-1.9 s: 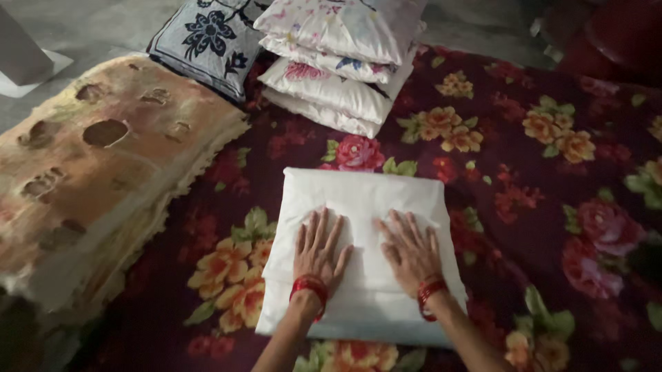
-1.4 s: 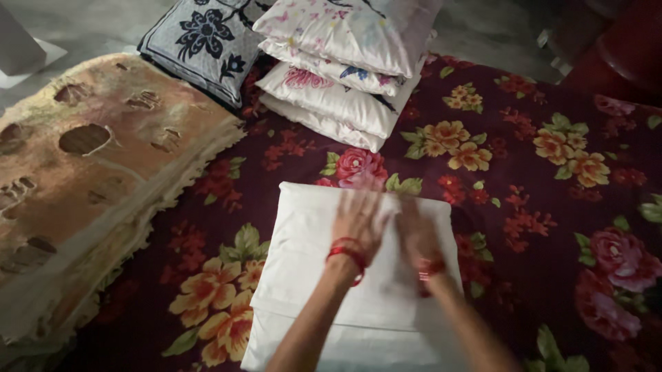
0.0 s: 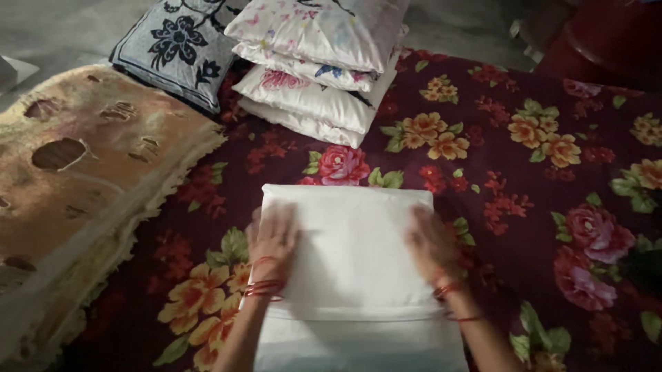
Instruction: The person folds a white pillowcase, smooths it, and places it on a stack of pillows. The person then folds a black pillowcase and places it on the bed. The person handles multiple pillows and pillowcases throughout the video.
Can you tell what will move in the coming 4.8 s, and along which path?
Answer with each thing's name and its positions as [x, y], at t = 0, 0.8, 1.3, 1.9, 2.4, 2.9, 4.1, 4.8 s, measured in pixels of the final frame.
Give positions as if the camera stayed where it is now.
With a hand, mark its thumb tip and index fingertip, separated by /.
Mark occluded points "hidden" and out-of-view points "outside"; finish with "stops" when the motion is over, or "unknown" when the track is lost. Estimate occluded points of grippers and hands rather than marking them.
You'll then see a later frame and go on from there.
white pillow with fairy print: [350, 281] [371, 205] [366, 235] [352, 236] [365, 231] [331, 232] [343, 26] [322, 10]
left hand: [298, 232]/[287, 204] [136, 147]/[247, 146] [336, 159]/[320, 119] [306, 225]/[284, 201] [282, 241]/[272, 239] [191, 209]/[208, 232] outside [308, 49]/[304, 26]
right hand: [411, 233]/[416, 209] [553, 178]/[496, 158] [427, 160]/[452, 120] [405, 233]/[418, 212] [443, 208]/[447, 198] [428, 161]/[435, 148] [439, 43]/[432, 51] [369, 37]/[384, 28]

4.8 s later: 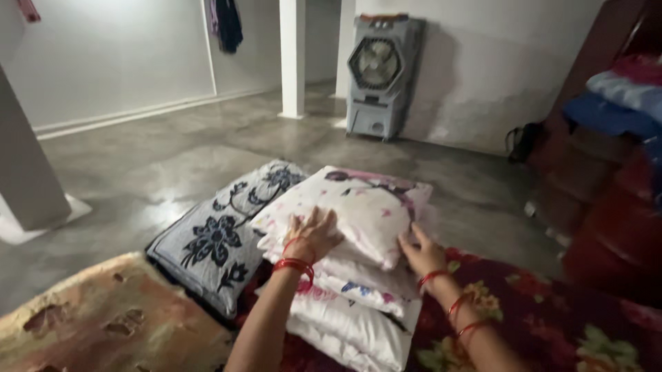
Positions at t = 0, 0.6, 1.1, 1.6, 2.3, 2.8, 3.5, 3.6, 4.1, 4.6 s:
left hand: [332, 242]/[331, 218] [308, 220]/[278, 229] [313, 208]/[305, 226] [308, 219]/[287, 230] [310, 351]/[295, 344] outside outside outside outside outside
right hand: [398, 240]/[413, 228] [384, 201]/[392, 211] [403, 235]/[402, 236] [389, 229]/[399, 236] [404, 337]/[401, 337] outside outside outside outside outside

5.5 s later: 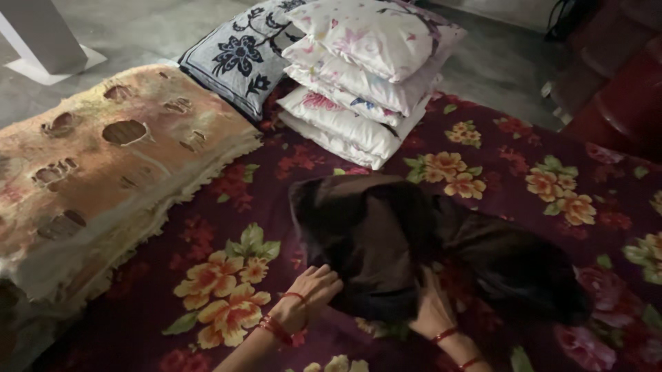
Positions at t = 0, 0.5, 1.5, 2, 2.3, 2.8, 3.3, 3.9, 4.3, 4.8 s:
black zippered pillowcase: [364, 243] [353, 173] [399, 206] [400, 182] [382, 166] [334, 180] [332, 214] [340, 214] [350, 227] [343, 241]
left hand: [332, 298]/[341, 286] [263, 174]/[250, 153] [302, 143]/[312, 154] [292, 172]/[304, 144] [260, 136]/[274, 114] [225, 182]/[233, 194] [329, 280]/[340, 267] [267, 265]/[275, 231] [234, 208]/[237, 188] [265, 116]/[249, 121]
right hand: [396, 306]/[406, 265] [441, 189]/[452, 182] [504, 169]/[481, 105] [507, 162]/[494, 132] [507, 198]/[472, 159] [459, 217]/[438, 197] [392, 277]/[393, 263] [423, 279]/[418, 269] [467, 251]/[465, 242] [467, 145]/[475, 125]

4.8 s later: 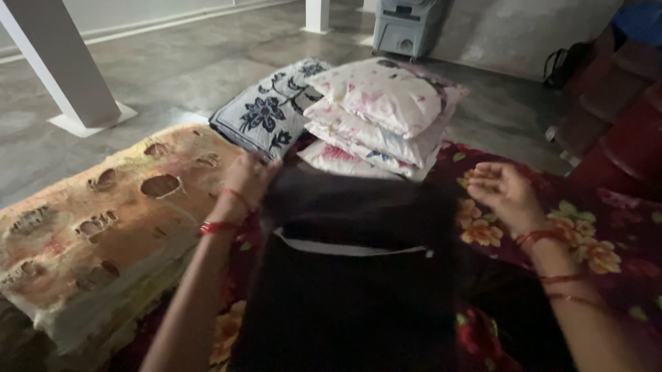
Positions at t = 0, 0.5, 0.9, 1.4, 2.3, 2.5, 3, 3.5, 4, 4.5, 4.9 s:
black zippered pillowcase: [357, 279] [345, 299] [354, 312] [357, 326] [345, 312] [353, 316] [353, 313] [355, 317] [355, 309] [351, 305] [354, 300]
left hand: [280, 160]/[265, 164] [275, 311]/[258, 299] [277, 319]/[253, 316] [285, 257]/[274, 259] [280, 262]/[272, 265] [288, 260]/[279, 260] [274, 266]/[263, 264] [303, 303]/[295, 272] [324, 315]/[315, 281] [352, 270]/[355, 264] [349, 286]/[354, 267]
right hand: [470, 185]/[477, 166] [418, 332]/[428, 306] [452, 330]/[456, 304] [334, 293]/[319, 284] [402, 271]/[402, 261] [423, 264]/[430, 271] [427, 265]/[434, 264] [410, 311]/[412, 283] [415, 321]/[418, 293] stops

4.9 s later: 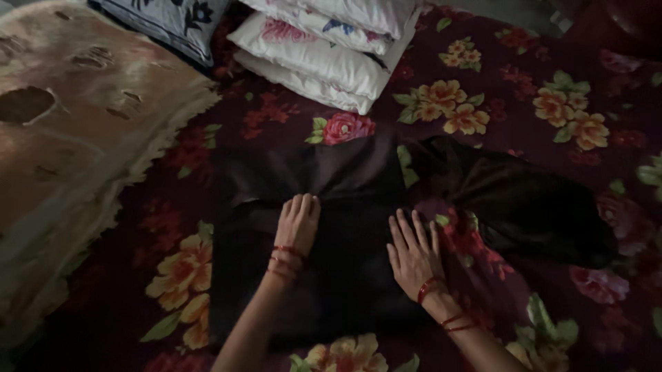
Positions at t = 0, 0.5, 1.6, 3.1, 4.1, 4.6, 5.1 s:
black zippered pillowcase: [310, 243] [242, 190] stops
black zippered pillowcase: [512, 198] [512, 198] [477, 187] [403, 138] [405, 219] [394, 202] [389, 220]
left hand: [312, 215]/[316, 194] [352, 235]/[341, 200] [420, 202]/[420, 192] [343, 95]/[355, 94] [341, 125]/[399, 141] [339, 149]/[350, 159] [318, 234]/[345, 193]
right hand: [389, 245]/[393, 216] [393, 248]/[394, 222] [597, 183]/[580, 189] [481, 168]/[511, 150] [488, 152]/[483, 137] [487, 186]/[490, 167] [398, 224]/[368, 207]

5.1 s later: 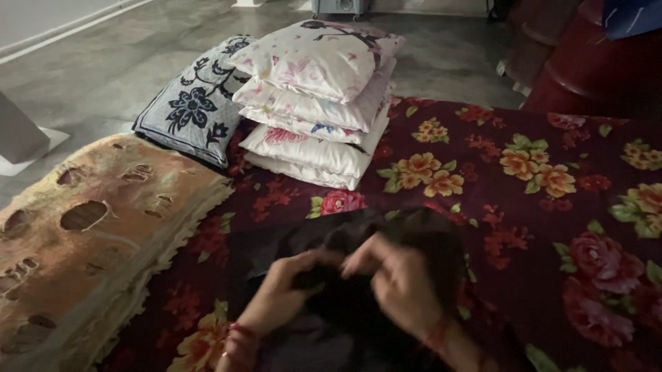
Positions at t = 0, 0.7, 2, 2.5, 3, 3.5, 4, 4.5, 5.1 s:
black zippered pillowcase: [378, 274] [326, 269] [333, 304] [344, 306] [346, 297] [354, 285] [368, 283] [361, 292] [380, 245]
left hand: [319, 292]/[336, 255] [243, 223]/[238, 233] [361, 263]/[353, 231] [359, 230]/[352, 229] [341, 217]/[352, 216] [365, 217]/[380, 223] [342, 206]/[334, 202] [358, 223]/[369, 205] [298, 300]/[299, 288]
right hand: [377, 273]/[351, 262] [413, 248]/[410, 240] [385, 280]/[369, 263] [404, 255]/[402, 239] [381, 256]/[378, 239] [390, 262]/[379, 255] [421, 221]/[408, 220] [394, 235]/[406, 196] [440, 163]/[449, 159]

